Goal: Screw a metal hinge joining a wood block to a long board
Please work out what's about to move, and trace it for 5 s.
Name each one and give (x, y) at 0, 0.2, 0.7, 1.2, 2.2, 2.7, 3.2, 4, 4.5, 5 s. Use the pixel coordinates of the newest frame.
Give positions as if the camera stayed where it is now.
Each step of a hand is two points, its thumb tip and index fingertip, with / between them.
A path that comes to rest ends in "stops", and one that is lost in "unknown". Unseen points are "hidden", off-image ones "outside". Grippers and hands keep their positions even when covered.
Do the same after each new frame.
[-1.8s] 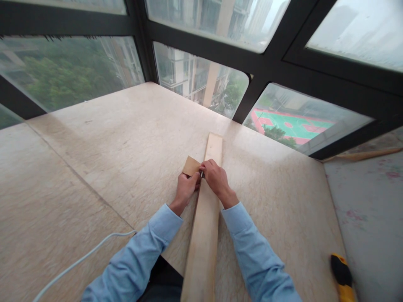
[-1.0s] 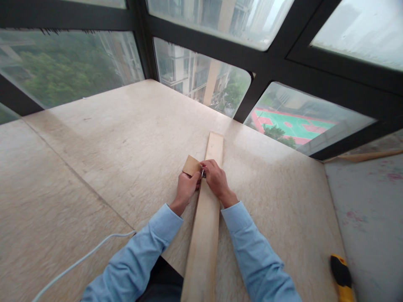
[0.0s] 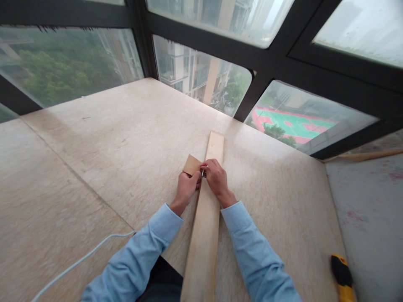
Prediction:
small square wood block: (192, 165) (192, 165) (192, 166) (192, 165) (192, 165) (192, 165) (192, 166) (185, 168) (147, 164) (138, 163)
left hand: (202, 172)/(201, 173) (202, 172)/(201, 173) (203, 172)/(201, 173) (203, 172)/(202, 172) (202, 172)/(201, 171) (202, 173)/(202, 172) (202, 174)/(201, 171) (192, 172)/(190, 170) (149, 165)/(151, 165) (158, 180)/(149, 174)

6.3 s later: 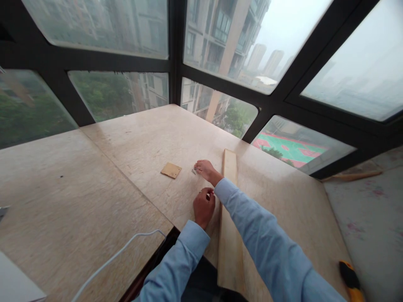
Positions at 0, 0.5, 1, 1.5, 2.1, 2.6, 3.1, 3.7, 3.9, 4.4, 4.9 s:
long wooden board: (230, 222) (230, 222) (230, 222) (230, 222) (230, 222) (230, 222) (230, 222) (230, 222) (230, 222) (230, 222) (231, 213)
small metal screw: hidden hidden hidden hidden (227, 170) (198, 170) (189, 170) stops
left hand: (211, 195)/(213, 192) (209, 194)/(212, 190) (211, 194)/(213, 189) (223, 180)/(222, 178) (224, 178)/(222, 176) unknown
right hand: (193, 159)/(192, 159) (206, 170)/(204, 166) (230, 178)/(227, 179) (225, 178)/(225, 181) (229, 170)/(227, 171) (200, 170)/(197, 172) (192, 168)/(190, 170) (227, 185)/(226, 186) (226, 184)/(226, 186) (228, 185)/(229, 189) (230, 184)/(230, 187)

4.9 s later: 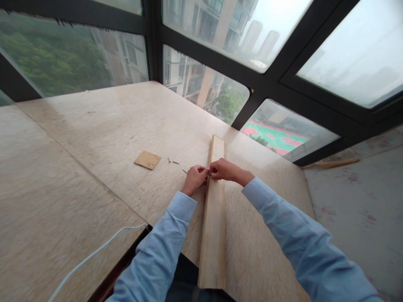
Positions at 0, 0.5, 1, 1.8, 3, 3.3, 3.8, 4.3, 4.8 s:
yellow and black screwdriver: (323, 256) (323, 256) (323, 256) (326, 262) (291, 181) (258, 165) (254, 163) (250, 162) (249, 161)
left hand: (210, 171)/(209, 171) (218, 177)/(214, 174) stops
right hand: (215, 174)/(215, 178) (215, 173)/(215, 175) (239, 203)/(239, 207) (327, 265)/(325, 258) (278, 180)/(281, 175) (247, 166)/(251, 162) (244, 164)/(248, 160) (241, 163)/(245, 159) (238, 164)/(243, 158)

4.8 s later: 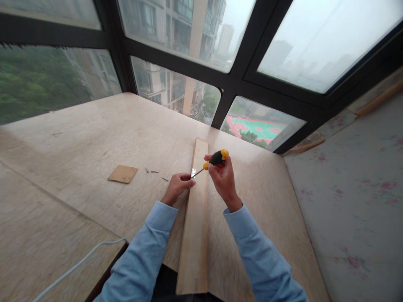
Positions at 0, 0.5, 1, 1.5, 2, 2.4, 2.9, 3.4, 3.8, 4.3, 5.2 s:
right hand: (208, 165)/(213, 157) (207, 161)/(217, 148) (205, 161)/(219, 145) (203, 161)/(221, 143) (204, 161)/(215, 147) (204, 161)/(215, 147) (202, 163)/(209, 149) (202, 166)/(208, 147) (203, 161)/(210, 148) (203, 163)/(211, 144) (205, 163)/(213, 144)

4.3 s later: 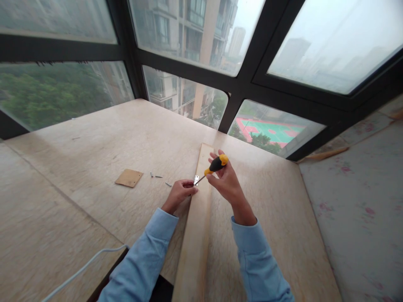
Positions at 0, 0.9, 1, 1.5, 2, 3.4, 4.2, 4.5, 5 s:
right hand: (205, 171)/(215, 152) (207, 172)/(216, 151) (206, 171)/(219, 151) (207, 173)/(218, 153) (205, 173)/(219, 152) (207, 174)/(217, 153) (207, 168)/(216, 161) (203, 172)/(213, 164) (207, 172)/(210, 164)

